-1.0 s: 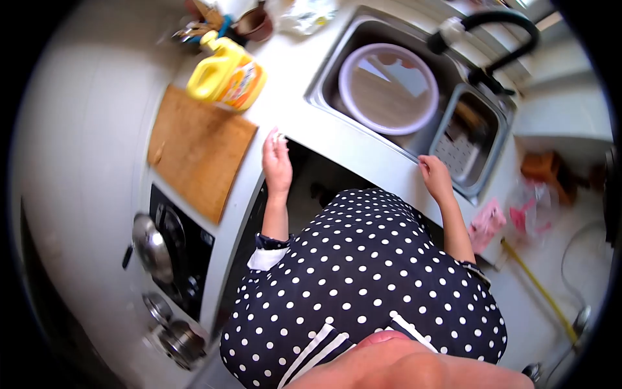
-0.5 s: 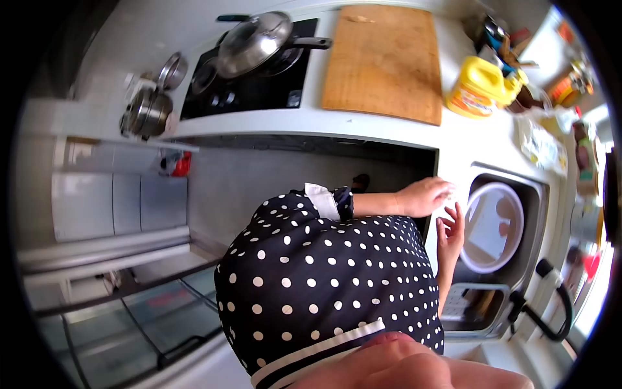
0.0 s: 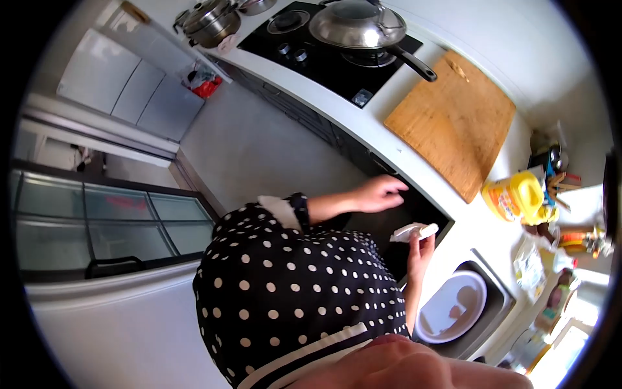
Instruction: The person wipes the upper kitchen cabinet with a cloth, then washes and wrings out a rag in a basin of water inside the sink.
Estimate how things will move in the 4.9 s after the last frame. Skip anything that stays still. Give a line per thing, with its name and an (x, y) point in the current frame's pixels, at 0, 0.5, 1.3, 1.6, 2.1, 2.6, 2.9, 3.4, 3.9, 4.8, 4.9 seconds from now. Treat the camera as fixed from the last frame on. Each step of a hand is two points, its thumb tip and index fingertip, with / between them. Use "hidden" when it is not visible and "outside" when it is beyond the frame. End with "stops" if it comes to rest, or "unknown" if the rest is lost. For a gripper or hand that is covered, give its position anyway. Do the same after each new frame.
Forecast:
small white wipe: (413, 232) (341, 164) (305, 146) (343, 226) (417, 348) (442, 332) (436, 312) (447, 325) (392, 360) (394, 370) (394, 370)
beige cloth rag: (227, 44) (227, 44) (226, 47) (335, 156) (440, 310) (450, 309) (438, 298) (446, 306) (457, 317) (469, 335) (457, 323)
left hand: (400, 200)/(406, 189) (234, 62)/(233, 62) (218, 43)/(228, 41) (321, 124)/(347, 142) (462, 277)/(465, 284) (462, 294)/(471, 299) (448, 287)/(451, 293) (458, 297)/(461, 295) (463, 318)/(461, 316) (477, 340)/(480, 335) (484, 327)/(488, 321)
right hand: (414, 232)/(418, 225) (355, 180)/(368, 168) (323, 157)/(327, 161) (356, 217)/(368, 210) (422, 333)/(428, 333) (432, 324)/(445, 329) (425, 305)/(436, 307) (437, 321)/(445, 321) (392, 357)/(389, 361) (461, 333)/(470, 336) (453, 326)/(461, 326)

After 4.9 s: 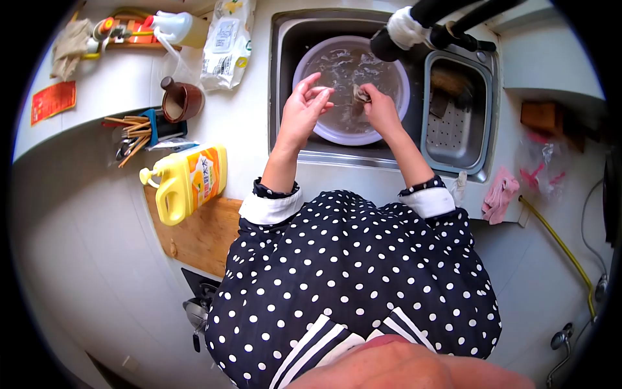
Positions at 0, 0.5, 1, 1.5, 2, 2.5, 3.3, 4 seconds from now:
beige cloth rag: (358, 99) (346, 115) (359, 105) (357, 95) (344, 121) (343, 127) (343, 128) (355, 123)
left hand: (328, 90)/(319, 74) (332, 102)/(333, 108) (347, 95)/(362, 95) (355, 113)/(350, 97) (339, 118)/(338, 112) (353, 118)/(354, 112) (354, 123)/(354, 124) (351, 117)/(351, 114)
right hand: (365, 101)/(358, 88) (359, 111)/(356, 102) (369, 80)/(361, 78) (352, 86)/(349, 84) (351, 122)/(346, 105) (351, 109)/(341, 103) (361, 119)/(341, 104) (351, 133)/(352, 131)

